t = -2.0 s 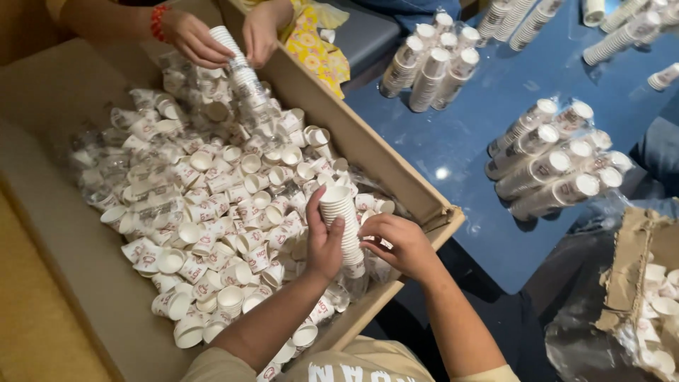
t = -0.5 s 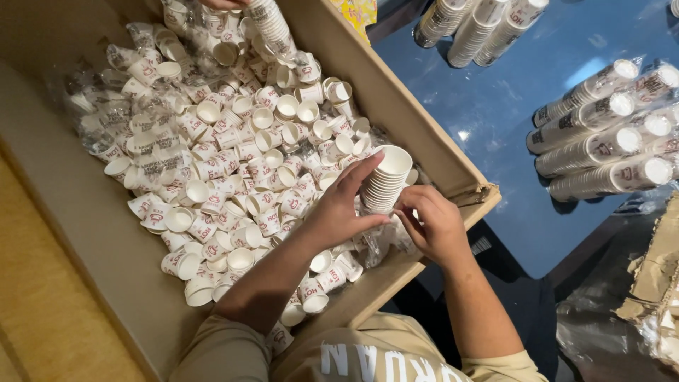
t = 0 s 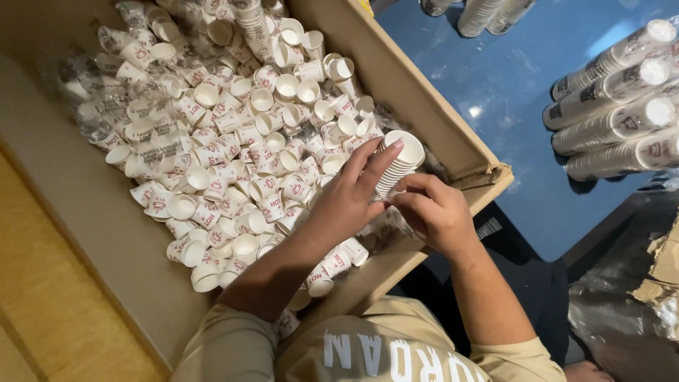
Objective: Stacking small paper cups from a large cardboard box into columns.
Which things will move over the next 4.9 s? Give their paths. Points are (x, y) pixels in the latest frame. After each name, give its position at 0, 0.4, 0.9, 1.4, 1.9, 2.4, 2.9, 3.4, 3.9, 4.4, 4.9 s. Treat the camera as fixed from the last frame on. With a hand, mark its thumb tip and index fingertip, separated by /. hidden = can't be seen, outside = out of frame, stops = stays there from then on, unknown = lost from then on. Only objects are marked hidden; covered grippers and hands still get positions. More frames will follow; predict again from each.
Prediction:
stack of white paper cups in a clear sleeve: (395, 164) (394, 162) (378, 169) (371, 172) (386, 193) (380, 181) (396, 175) (382, 184) (383, 185) (388, 205) (403, 210)
clear plastic sleeve: (387, 221) (385, 217) (371, 218) (361, 236) (363, 250) (362, 227) (390, 212) (373, 214) (378, 208) (385, 203) (402, 195)
left hand: (391, 203)/(393, 144) (385, 199)/(401, 148) (375, 204)/(381, 136) (368, 196)/(366, 119) (382, 206)/(386, 135) (371, 206)/(378, 140) (363, 163)/(360, 157) (367, 169)/(363, 177) (364, 176)/(358, 178) (357, 190)/(354, 192) (380, 218)/(364, 181)
right hand: (396, 203)/(397, 195) (395, 205)/(394, 196) (391, 208)/(389, 194) (392, 201)/(388, 183) (404, 209)/(410, 208) (396, 207)/(398, 195) (416, 187)/(420, 177) (406, 199)/(401, 169) (404, 199)/(391, 191) (415, 210)/(423, 212) (431, 181)/(447, 177)

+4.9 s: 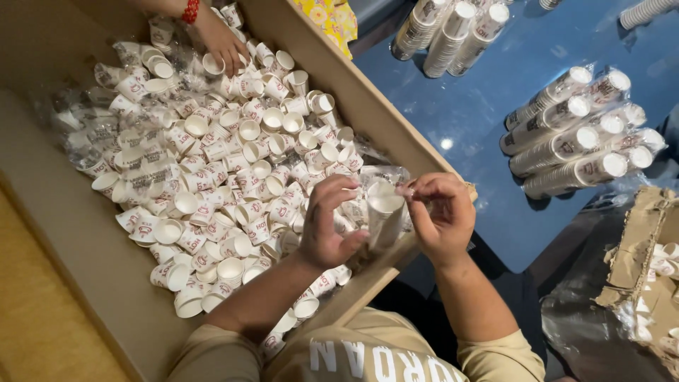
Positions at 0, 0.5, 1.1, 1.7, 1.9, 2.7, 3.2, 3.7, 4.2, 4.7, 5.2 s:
stack of white paper cups in a clear sleeve: (384, 215) (373, 231) (374, 228) (612, 225) (607, 194) (600, 149) (597, 137) stops
clear plastic sleeve: (384, 207) (362, 224) (363, 227) (594, 225) (591, 194) (583, 149) (598, 143) hidden hidden hidden hidden
left hand: (365, 227)/(349, 193) (341, 195)/(340, 200) (342, 153)/(351, 151) (427, 256)/(436, 219) (422, 249)/(433, 228) (420, 248)/(432, 227) (426, 257)/(436, 236) (389, 236)/(375, 227) (377, 170)/(376, 147) (387, 198)/(383, 168) (385, 181)/(390, 143)
right hand: (410, 194)/(423, 189) (357, 216)/(380, 187) (375, 226)/(384, 192) (554, 221)/(590, 227) (546, 199)/(594, 208) (536, 150)/(607, 146) (552, 145)/(639, 150) (413, 160)/(417, 138) (422, 154)/(427, 139) (418, 156)/(422, 140) (391, 177)/(397, 143)

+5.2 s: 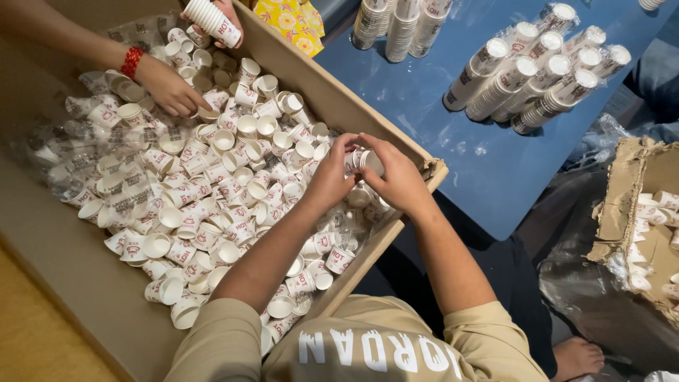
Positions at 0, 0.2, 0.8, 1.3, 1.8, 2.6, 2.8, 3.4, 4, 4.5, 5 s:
stack of white paper cups: (362, 162) (361, 163) (369, 152) (365, 149) (356, 178) (366, 147) (379, 142) (359, 155) (372, 154) (375, 153) (356, 163)
small white paper cup: hidden hidden hidden (337, 173) (348, 198) (363, 163) hidden hidden hidden hidden hidden
left hand: (360, 175)/(358, 138) (359, 175)/(353, 126) (335, 188)/(328, 182) (339, 183)/(339, 161) (339, 202)/(351, 176) (360, 177)/(366, 162) (349, 209)/(351, 203) (327, 149)/(326, 140) (375, 196)/(381, 176) (387, 198)/(387, 183) (335, 158)/(329, 125)
right hand: (362, 170)/(362, 136) (357, 175)/(361, 126) (359, 167)/(369, 128) (364, 165)/(373, 136) (361, 191)/(336, 157) (364, 166)/(368, 129) (366, 158)/(389, 115) (357, 178)/(374, 122) (362, 167)/(376, 130) (362, 173)/(379, 125) (352, 193)/(357, 128)

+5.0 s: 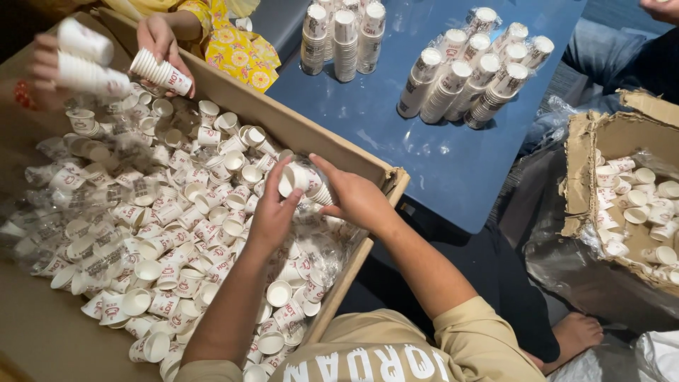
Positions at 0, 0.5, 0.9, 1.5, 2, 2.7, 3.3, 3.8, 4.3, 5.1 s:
stack of white paper cups: (317, 187) (317, 188) (317, 186) (317, 186) (298, 229) (309, 217) (304, 219) (304, 225) (283, 247) (289, 231)
small white paper cup: hidden hidden (279, 300) (272, 225) (294, 224) hidden hidden hidden hidden hidden
small white paper cup: hidden hidden hidden hidden hidden (289, 224) (272, 221) (288, 249) (265, 246) hidden
left hand: (297, 185)/(286, 155) (296, 192)/(282, 159) (257, 347)/(270, 292) (289, 238)/(279, 206) (301, 225)/(284, 189) (280, 229)/(285, 215) (279, 220)/(274, 208) (294, 232)/(300, 202) (276, 200)/(275, 211) (250, 229)/(251, 218)
right hand: (321, 216)/(313, 153) (321, 216)/(309, 170) (321, 213)/(311, 165) (319, 217)/(313, 158) (313, 251)/(281, 203) (306, 243)/(304, 198) (306, 245)/(298, 184) (309, 249)/(292, 191) (305, 271)/(272, 220) (297, 257)/(281, 205)

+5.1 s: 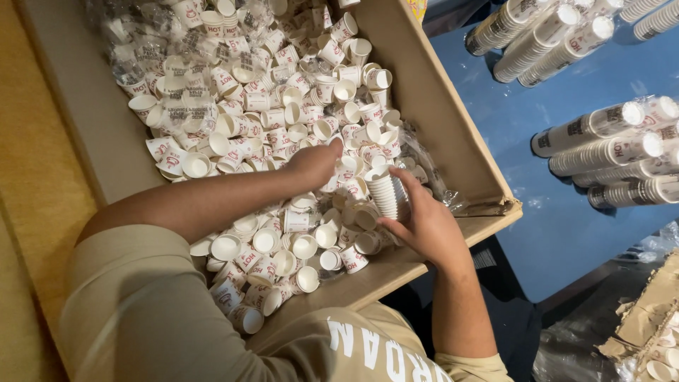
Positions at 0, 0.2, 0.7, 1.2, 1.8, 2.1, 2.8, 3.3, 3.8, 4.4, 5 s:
stack of white paper cups: (386, 195) (383, 197) (392, 196) (390, 194) (388, 192) (395, 197) (627, 247) (616, 241) (589, 226) (480, 189) (483, 172)
small white paper cup: (335, 145) (364, 145) hidden hidden hidden hidden hidden hidden hidden hidden hidden
small white paper cup: hidden hidden hidden (327, 199) (376, 153) (392, 173) hidden hidden hidden hidden hidden
left hand: (329, 165)/(334, 154) (359, 136)/(355, 118) (341, 161)/(343, 152) (321, 201)/(326, 193) (368, 153)/(364, 150) (380, 175)/(380, 173) (408, 216)/(425, 190) (446, 202)/(450, 191) (401, 215)/(417, 196) (372, 193)/(384, 191) (404, 182)/(411, 154)
right hand: (378, 222)/(395, 167) (379, 223)/(392, 168) (387, 222)/(398, 170) (387, 225)/(400, 170) (385, 225)/(401, 171) (382, 229)/(411, 161) (598, 241)/outside (595, 242)/outside (578, 230)/(671, 243) (447, 203)/(531, 167) (455, 182)/(533, 159)

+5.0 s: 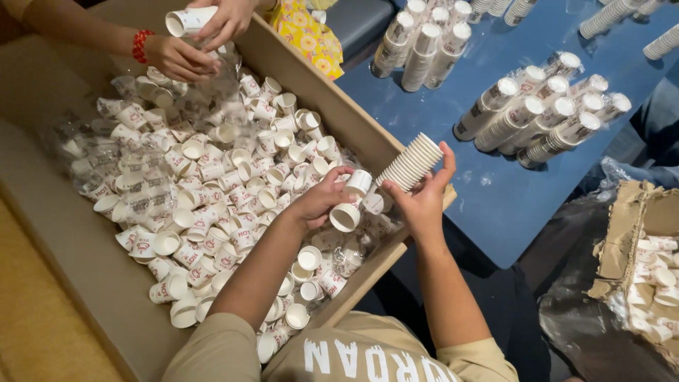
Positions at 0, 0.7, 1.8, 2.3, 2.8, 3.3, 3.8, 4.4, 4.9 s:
stack of white paper cups: (407, 167) (404, 164) (415, 157) (437, 158) (438, 165) (414, 179) (409, 184) (408, 192) (415, 186)
clear plastic sleeve: hidden hidden (356, 165) (364, 191) (334, 195) (346, 195) (343, 195) (344, 188) (336, 182)
small white paper cup: (345, 215) (341, 173) (371, 185) hidden hidden hidden hidden hidden hidden
left hand: (353, 195)/(354, 169) (351, 177)/(346, 173) (359, 174)/(384, 184) (354, 183)/(351, 180) (340, 196)/(343, 175) (335, 184)/(326, 175) (331, 188)/(324, 177) (333, 185)/(317, 160) (334, 183)/(310, 143)
right hand: (386, 182)/(444, 143) (379, 184)/(443, 147) (390, 187)/(472, 140) (412, 177)/(501, 163) (415, 182)/(499, 170) (391, 211)/(481, 177) (384, 213)/(479, 187) (378, 208)/(464, 214) (383, 206)/(466, 206)

